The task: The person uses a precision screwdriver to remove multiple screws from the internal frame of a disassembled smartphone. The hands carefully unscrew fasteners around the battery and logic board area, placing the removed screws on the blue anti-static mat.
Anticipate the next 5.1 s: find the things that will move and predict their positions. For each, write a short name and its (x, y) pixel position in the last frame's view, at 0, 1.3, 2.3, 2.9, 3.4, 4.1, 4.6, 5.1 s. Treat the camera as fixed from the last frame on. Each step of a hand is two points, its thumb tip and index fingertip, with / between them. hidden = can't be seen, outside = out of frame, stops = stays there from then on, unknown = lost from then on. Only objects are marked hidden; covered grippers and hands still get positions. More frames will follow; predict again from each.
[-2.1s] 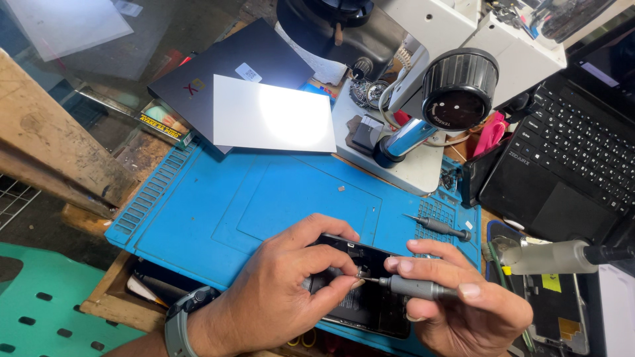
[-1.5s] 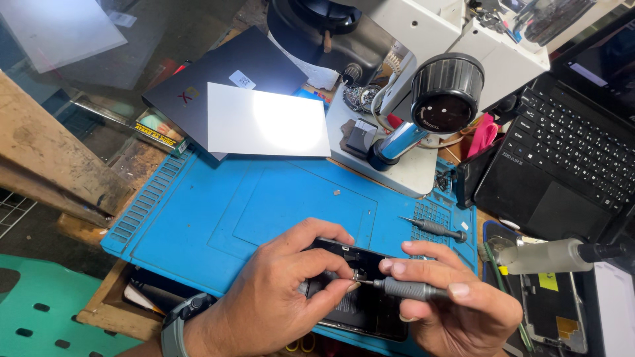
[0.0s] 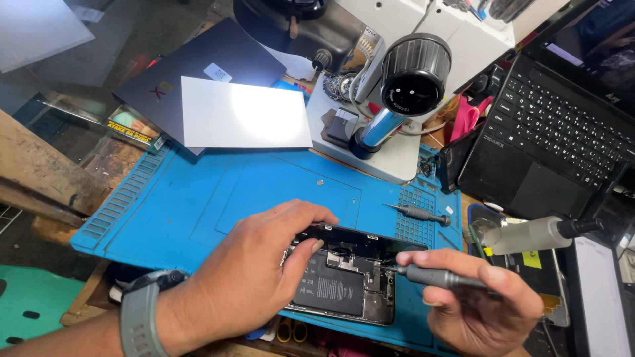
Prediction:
gray precision screwdriver: (437, 278) (391, 266) (384, 261) (381, 261) (387, 263) (388, 262) (388, 260) (400, 259)
opened black smartphone with hinged screen: (347, 272) (337, 257) (332, 258) (329, 258) stops
left hand: (314, 243)/(329, 224) (322, 231)/(335, 216) (325, 228)/(340, 211) stops
right hand: (433, 296)/(493, 267) (384, 281)/(419, 252) (378, 272)/(406, 242) (376, 271)/(404, 242) (382, 274)/(413, 245) (381, 273)/(413, 246) (385, 272)/(416, 241) (403, 263)/(434, 230)

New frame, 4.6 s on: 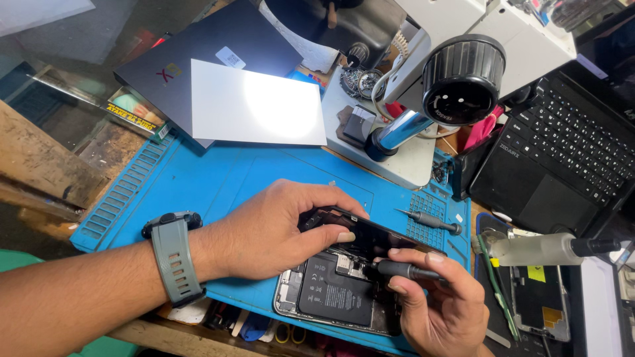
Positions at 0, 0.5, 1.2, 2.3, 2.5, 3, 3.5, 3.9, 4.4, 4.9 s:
gray precision screwdriver: (405, 270) (418, 270) (430, 278) (408, 247) (405, 249) (398, 249) (398, 248) (399, 248) (400, 250) (448, 284)
right hand: (400, 282)/(437, 253) (422, 275)/(455, 242) (437, 281)/(470, 246) (410, 253)/(456, 221) (405, 258)/(449, 228) (395, 256)/(439, 229) (394, 253)/(439, 228) (394, 254)/(439, 228) (398, 255)/(445, 228) (443, 292)/(502, 263)

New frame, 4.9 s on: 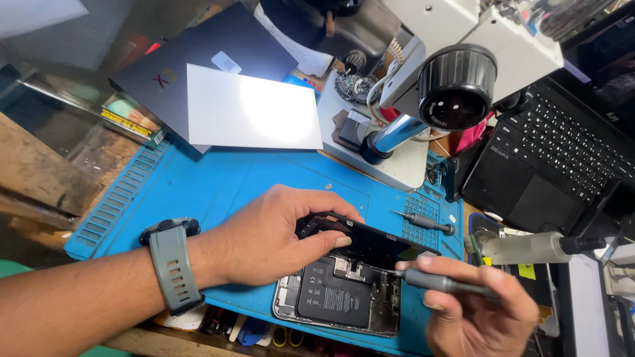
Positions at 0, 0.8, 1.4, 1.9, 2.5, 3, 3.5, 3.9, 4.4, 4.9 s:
gray precision screwdriver: (442, 284) (401, 283) (408, 284) (421, 281) (404, 261) (394, 256) (392, 256) (393, 256) (393, 257) (448, 283)
opened black smartphone with hinged screen: (345, 272) (340, 273) (339, 272) (340, 275) (327, 277) (324, 279) (324, 279) (325, 279) (324, 280) (336, 278)
left hand: (342, 241)/(358, 225) (341, 242)/(358, 224) (339, 242)/(357, 224) (338, 247)/(356, 227) stops
right hand: (436, 292)/(493, 263) (401, 295)/(435, 269) (411, 296)/(450, 274) (428, 287)/(468, 260) (412, 265)/(451, 230) (401, 256)/(436, 219) (399, 255)/(435, 220) (398, 258)/(435, 223) (401, 258)/(437, 222) (451, 290)/(505, 260)

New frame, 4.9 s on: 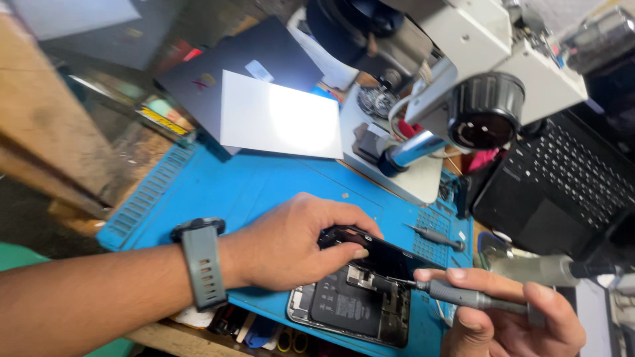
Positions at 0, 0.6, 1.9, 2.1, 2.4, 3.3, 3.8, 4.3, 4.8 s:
gray precision screwdriver: (466, 297) (421, 301) (409, 294) (409, 295) (408, 294) (407, 291) (405, 286) stops
right hand: (470, 304)/(525, 278) (419, 311)/(454, 291) (409, 308)/(444, 283) (407, 307)/(441, 281) (407, 307)/(441, 280) (396, 304)/(440, 276) (394, 303)/(433, 269) (402, 295)/(439, 265) (400, 294)/(436, 263)

